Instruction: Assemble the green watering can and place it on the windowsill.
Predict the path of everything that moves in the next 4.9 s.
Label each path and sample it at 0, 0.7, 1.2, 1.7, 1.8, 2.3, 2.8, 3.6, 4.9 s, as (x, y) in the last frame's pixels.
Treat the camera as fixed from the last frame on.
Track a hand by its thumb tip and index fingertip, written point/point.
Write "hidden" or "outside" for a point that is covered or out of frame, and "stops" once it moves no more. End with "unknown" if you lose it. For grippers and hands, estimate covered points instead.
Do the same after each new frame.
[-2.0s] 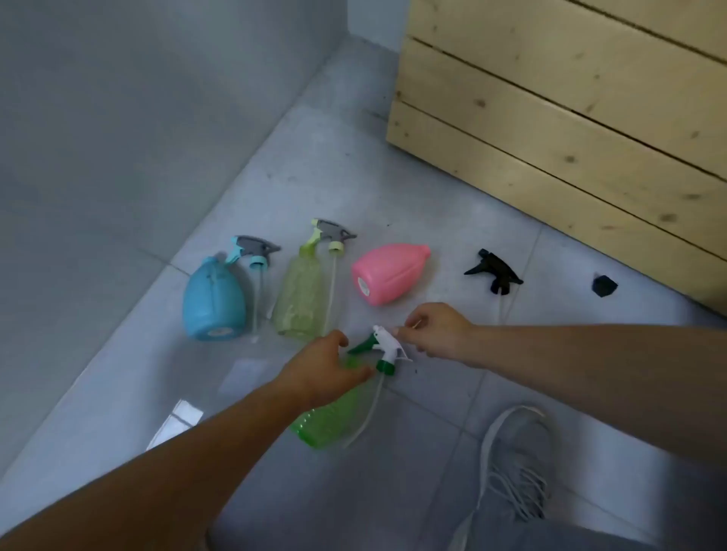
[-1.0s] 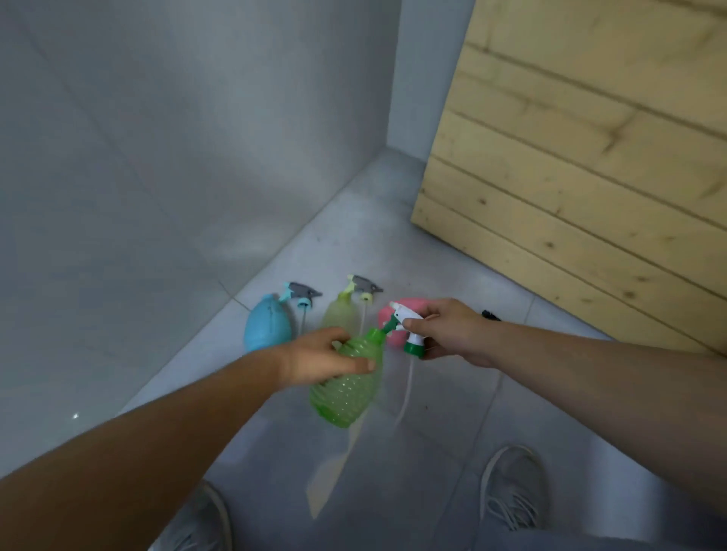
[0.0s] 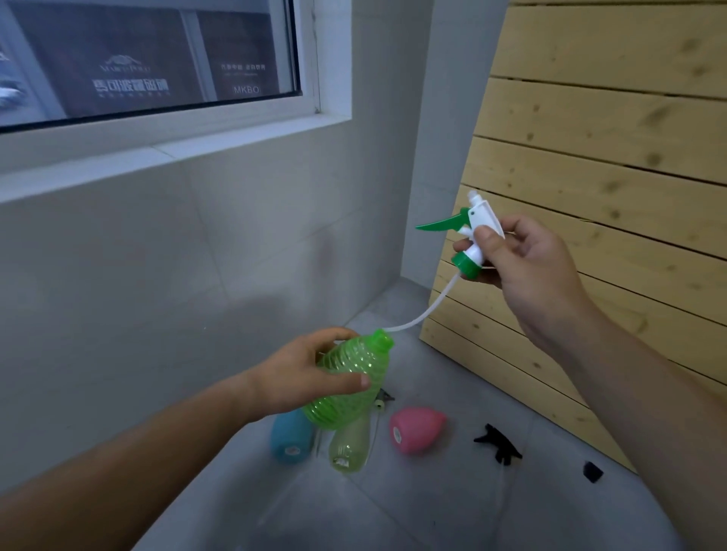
green ribbed bottle: (349, 379) (368, 376) (363, 377) (364, 375) (364, 375) (363, 377) (367, 376) (369, 376) (363, 360)
white and green spray head: (479, 229) (410, 284) (412, 285) (417, 277) (416, 274) (421, 266) (418, 274) (420, 276) (402, 265)
left hand: (371, 382)/(369, 347) (385, 373)/(386, 349) (383, 350)/(390, 349) (374, 334)/(396, 353) (373, 332)/(396, 350) (369, 326)/(401, 354) (380, 330)/(403, 347) (385, 333)/(399, 349) (383, 327)/(383, 329)
right hand: (484, 226)/(476, 225) (409, 297)/(407, 289) (406, 322)/(400, 290) (407, 314)/(402, 279) (407, 313)/(402, 280) (409, 307)/(401, 273) (403, 307)/(398, 281) (401, 304)/(395, 288) (399, 297)/(388, 290)

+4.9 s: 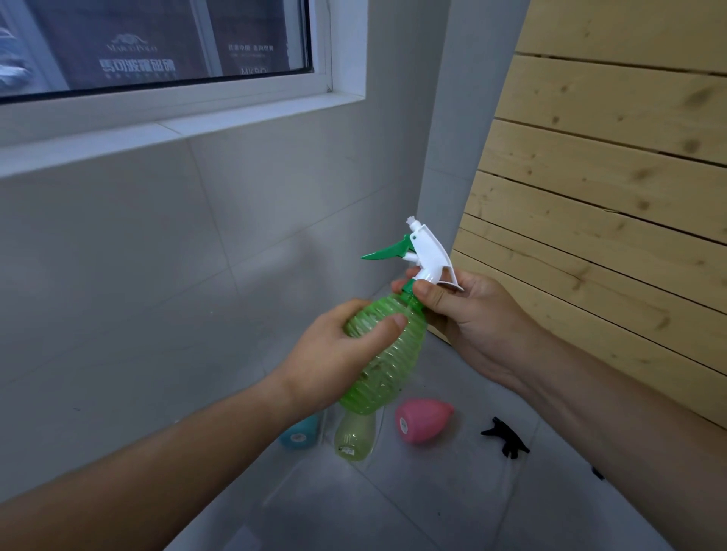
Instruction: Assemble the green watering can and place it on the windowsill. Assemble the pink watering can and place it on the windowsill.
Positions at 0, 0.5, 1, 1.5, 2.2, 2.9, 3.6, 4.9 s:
green ribbed bottle: (382, 352) (352, 248) (305, 60) (297, 65) stops
white and green spray head: (426, 252) (347, 135) outside outside stops
pink bottle: (424, 420) (424, 420) (424, 420) (424, 420) (424, 420) (424, 420) (433, 416) (373, 332)
black spray head: (507, 436) (507, 436) (507, 436) (507, 436) (507, 436) (507, 436) (501, 433) (559, 192)
left hand: (401, 317)/(399, 320) (341, 238)/(348, 226) (300, 47)/(293, 39) (298, 62)/(283, 61) (332, 100)/(313, 94) (442, 394)/(424, 384) (438, 435)/(417, 405) (377, 373)/(365, 299)
right hand: (418, 286)/(404, 279) (365, 247)/(368, 223) (313, 64)/(328, 46) (302, 66)/(310, 54) (354, 145)/(366, 135) (488, 397)/(494, 393) (495, 436)/(511, 437) (556, 193)/(547, 191)

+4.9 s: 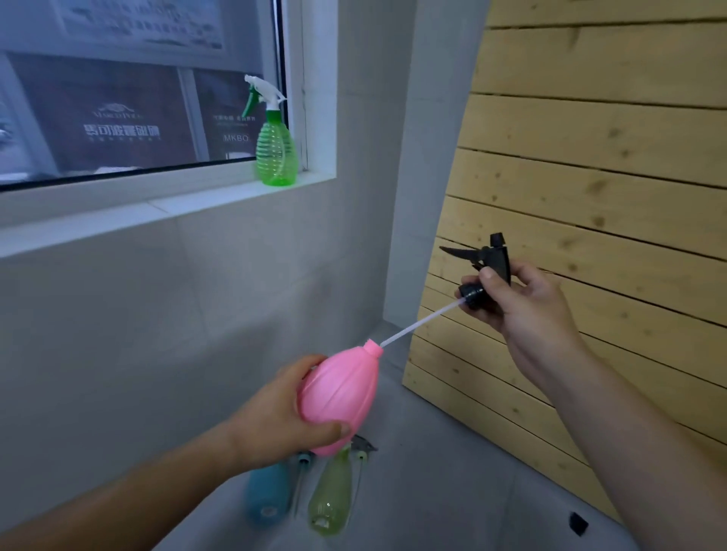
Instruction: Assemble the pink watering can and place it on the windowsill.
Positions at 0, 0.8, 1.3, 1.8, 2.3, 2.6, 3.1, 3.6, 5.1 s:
pink bottle: (341, 392) (359, 389) (365, 378) (376, 353) (379, 349) (379, 351) (381, 357) (381, 359) (388, 383)
black spray head: (488, 267) (416, 302) (442, 299) (449, 302) (455, 303) (453, 302) (452, 304) (453, 301) (430, 296)
left hand: (345, 432)/(334, 360) (360, 415)/(363, 352) (346, 345)/(374, 357) (384, 397)/(361, 336) (374, 378)/(368, 346) (356, 326)/(371, 344) (385, 391)/(374, 354) (368, 336)/(383, 360) (381, 383)/(378, 364)
right hand: (488, 267)/(481, 265) (414, 313)/(402, 309) (425, 336)/(418, 306) (432, 325)/(431, 310) (437, 323)/(438, 309) (434, 324)/(434, 309) (436, 325)/(436, 311) (435, 325)/(435, 309) (422, 318)/(422, 307)

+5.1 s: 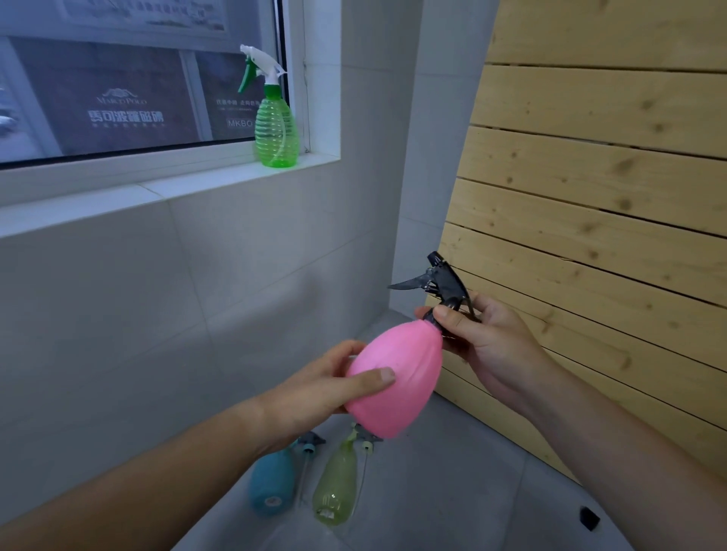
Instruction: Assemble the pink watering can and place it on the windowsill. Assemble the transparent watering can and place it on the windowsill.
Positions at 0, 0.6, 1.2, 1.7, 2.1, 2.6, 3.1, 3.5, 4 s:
pink bottle: (395, 376) (292, 247) (230, 143) (227, 144) (227, 143) (221, 141) stops
black spray head: (443, 285) (263, 134) (184, 45) (190, 57) stops
left hand: (388, 380)/(384, 357) (286, 235)/(270, 226) (214, 127)/(197, 121) (215, 132)/(195, 122) (218, 132)/(184, 121) (233, 175)/(216, 175) (327, 385)/(315, 385) (347, 458)/(322, 451) (353, 474)/(329, 470)
right hand: (433, 309)/(432, 297) (297, 224)/(297, 201) (229, 121)/(231, 106) (228, 137)/(233, 116) (228, 133)/(248, 113) (280, 190)/(284, 187) (360, 372)/(363, 379) (367, 427)/(381, 428) (357, 435)/(374, 439)

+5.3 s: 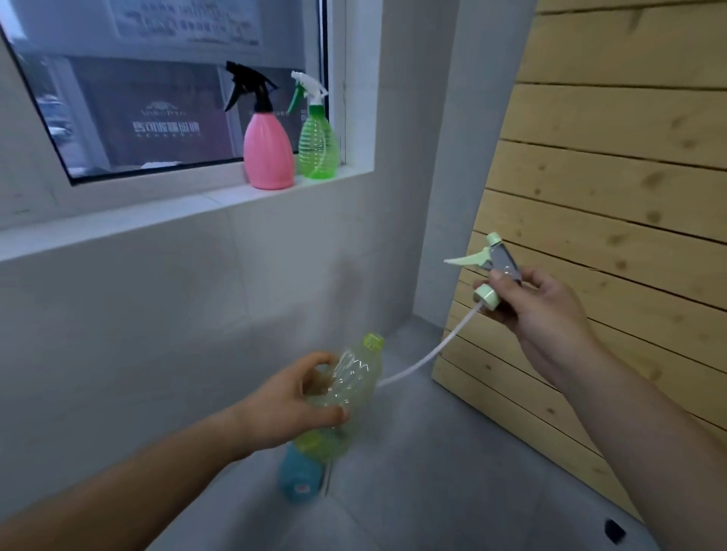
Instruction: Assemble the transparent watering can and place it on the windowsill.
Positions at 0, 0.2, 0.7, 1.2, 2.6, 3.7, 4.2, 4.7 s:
transparent yellowish bottle: (344, 394) (344, 402) (360, 406) (372, 399) (381, 399) (383, 396) stops
gray and pale green spray head: (498, 262) (529, 254) (501, 272) (432, 303) (433, 302) (426, 296) (414, 293) (410, 281)
left hand: (344, 421)/(345, 374) (345, 426)/(345, 375) (365, 433)/(362, 378) (382, 414)/(380, 368) (393, 402)/(395, 369) (393, 398)/(394, 371) (401, 398)/(387, 377) (395, 384)/(393, 382)
right hand: (493, 273)/(491, 270) (524, 262)/(519, 262) (491, 284)/(487, 283) (421, 328)/(421, 313) (417, 324)/(414, 312) (418, 323)/(409, 315) (406, 319)/(403, 313) (407, 313)/(402, 304)

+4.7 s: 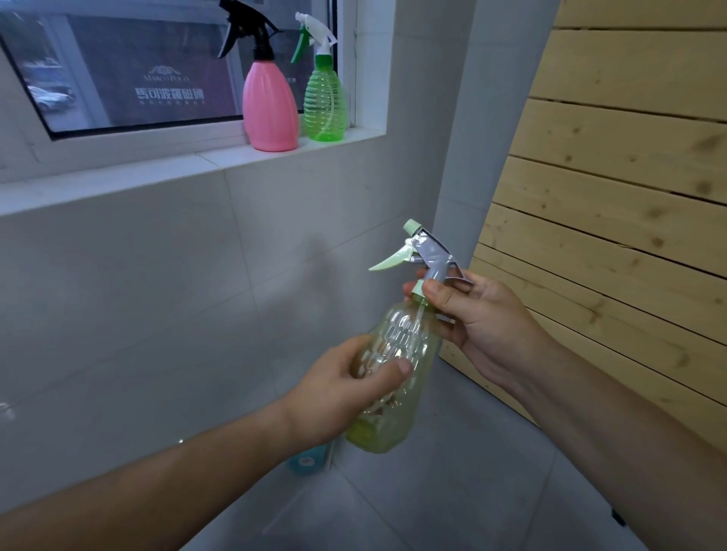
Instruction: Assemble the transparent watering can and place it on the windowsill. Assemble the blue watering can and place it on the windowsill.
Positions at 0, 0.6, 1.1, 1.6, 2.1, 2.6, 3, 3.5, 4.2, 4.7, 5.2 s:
transparent yellowish bottle: (394, 374) (362, 313) (235, 129) (191, 103) stops
gray and pale green spray head: (429, 252) (378, 189) outside outside outside outside stops
blue bottle: (309, 460) (309, 460) (309, 460) (309, 460) (309, 460) (309, 460) (309, 460) (309, 460) (310, 442) (316, 421) (340, 359)
gray and blue spray head: hidden (335, 404) (335, 404) (335, 404) (335, 404) (335, 404) (335, 404) (335, 404) (332, 404) (348, 381) (451, 221)
left hand: (408, 367)/(404, 364) (357, 293)/(362, 297) (215, 127)/(228, 112) (179, 99)/(180, 87) (182, 99)/(184, 90) (165, 92)/(143, 88) (235, 182)/(229, 179) (307, 407)/(295, 398) (319, 431)/(298, 432) (321, 419)/(307, 408) (339, 387)/(326, 337)
right hand: (423, 289)/(417, 278) (385, 304)/(383, 283) (241, 131)/(241, 80) (193, 94)/(193, 69) (200, 98)/(206, 76) (214, 103)/(231, 92) (296, 214)/(295, 213) (346, 374)/(351, 378) (327, 416)/(342, 412) (343, 393)/(352, 389) (443, 234)/(452, 228)

